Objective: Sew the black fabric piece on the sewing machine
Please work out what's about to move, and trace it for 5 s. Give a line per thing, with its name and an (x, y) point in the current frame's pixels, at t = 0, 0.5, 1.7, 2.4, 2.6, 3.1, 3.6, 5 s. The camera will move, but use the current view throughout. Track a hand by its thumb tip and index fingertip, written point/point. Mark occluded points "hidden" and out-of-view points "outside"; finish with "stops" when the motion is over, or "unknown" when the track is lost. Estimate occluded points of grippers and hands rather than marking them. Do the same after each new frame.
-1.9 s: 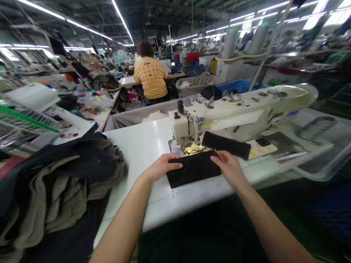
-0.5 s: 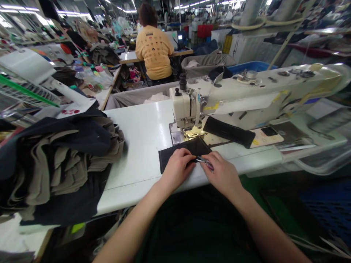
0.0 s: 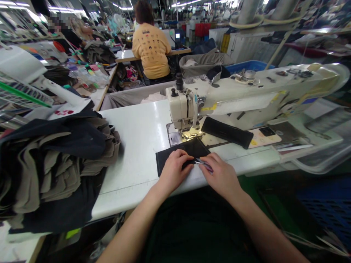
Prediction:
small thread snips: (204, 164) (202, 163) (201, 165) (200, 165) (200, 165) (192, 169) (192, 170) (199, 166)
left hand: (191, 165)/(194, 159) (192, 164)/(194, 160) (187, 159)/(189, 162) (175, 158)/(177, 160) (175, 159)/(177, 161) (176, 161)/(177, 163) (176, 160)/(177, 163) (180, 173)/(182, 170)
right hand: (202, 164)/(200, 161) (200, 163)/(199, 156) (196, 164)/(198, 157) (196, 166)/(196, 162) (195, 166)/(197, 161) (188, 170)/(191, 168) (189, 171)/(191, 169) (191, 167)/(194, 161)

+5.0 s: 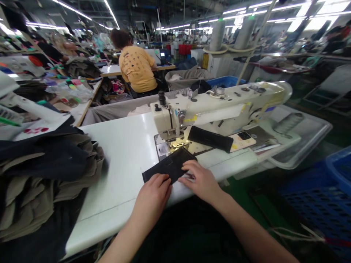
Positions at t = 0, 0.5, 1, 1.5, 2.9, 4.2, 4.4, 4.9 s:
black fabric piece: (170, 167) (171, 170) (179, 180) (173, 188) (180, 191) (172, 180) (170, 177) (170, 165)
small thread snips: (189, 175) (194, 174) hidden hidden (181, 177) hidden hidden (180, 171)
left hand: (170, 184)/(172, 181) (167, 182)/(168, 185) (166, 173)/(165, 176) (168, 183)/(175, 171) (181, 182)/(181, 177) (172, 175)/(169, 158) (174, 177)/(170, 155) (174, 166)/(173, 143)
right hand: (181, 178)/(183, 171) (187, 178)/(185, 166) (196, 160)/(203, 166) (181, 168)/(177, 168) (179, 175)/(177, 176) (190, 167)/(188, 169) (182, 176)/(177, 173) (177, 170)/(176, 167)

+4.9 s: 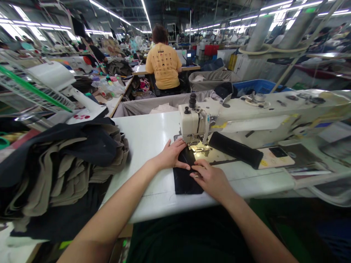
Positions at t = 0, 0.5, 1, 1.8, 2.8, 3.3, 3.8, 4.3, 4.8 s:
black fabric piece: (186, 167) (186, 174) (186, 171) (186, 170) (185, 168) (184, 167) (184, 166) (183, 162) (183, 160)
small thread snips: (196, 175) (198, 182) (198, 180) (198, 181) (196, 183) (196, 180) (196, 177) (194, 173) (194, 171)
left hand: (191, 169)/(192, 145) (190, 176)/(190, 147) unknown
right hand: (193, 174)/(192, 170) (193, 181)/(193, 179) (193, 179)/(193, 174) (193, 178)/(192, 173) (196, 180)/(193, 174) (195, 178)/(192, 172) (195, 175)/(192, 169) (194, 171)/(191, 165) (194, 169)/(191, 164)

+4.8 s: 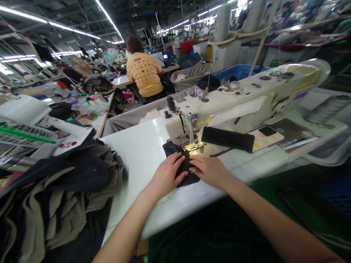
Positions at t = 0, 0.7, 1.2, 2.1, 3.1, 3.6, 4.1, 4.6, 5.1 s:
black fabric piece: (180, 163) (181, 162) (180, 162) (175, 152) (174, 150) (174, 150) (174, 150) (171, 148) (170, 149)
left hand: (185, 172)/(185, 158) (192, 175)/(188, 156) (191, 175)/(188, 156) (187, 168)/(186, 156) (187, 169)/(186, 157) (187, 175)/(187, 163) (188, 173)/(186, 160) (186, 166)/(184, 154) (184, 162)/(183, 152)
right hand: (193, 169)/(189, 164) (193, 166)/(190, 165) (193, 166)/(189, 164) (195, 166)/(190, 162) (194, 166)/(190, 161) (194, 166)/(190, 161) (193, 162)/(190, 159) (193, 160)/(188, 155) (194, 161)/(189, 156)

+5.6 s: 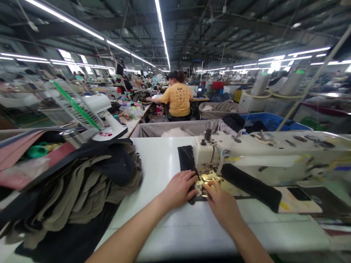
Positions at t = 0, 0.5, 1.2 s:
black fabric piece: (188, 170) (183, 169) (179, 170)
left hand: (198, 192)/(199, 179) (192, 184)/(192, 181) (187, 181)/(187, 169)
right hand: (210, 193)/(203, 186) (210, 191)/(208, 184) (214, 186)/(213, 181)

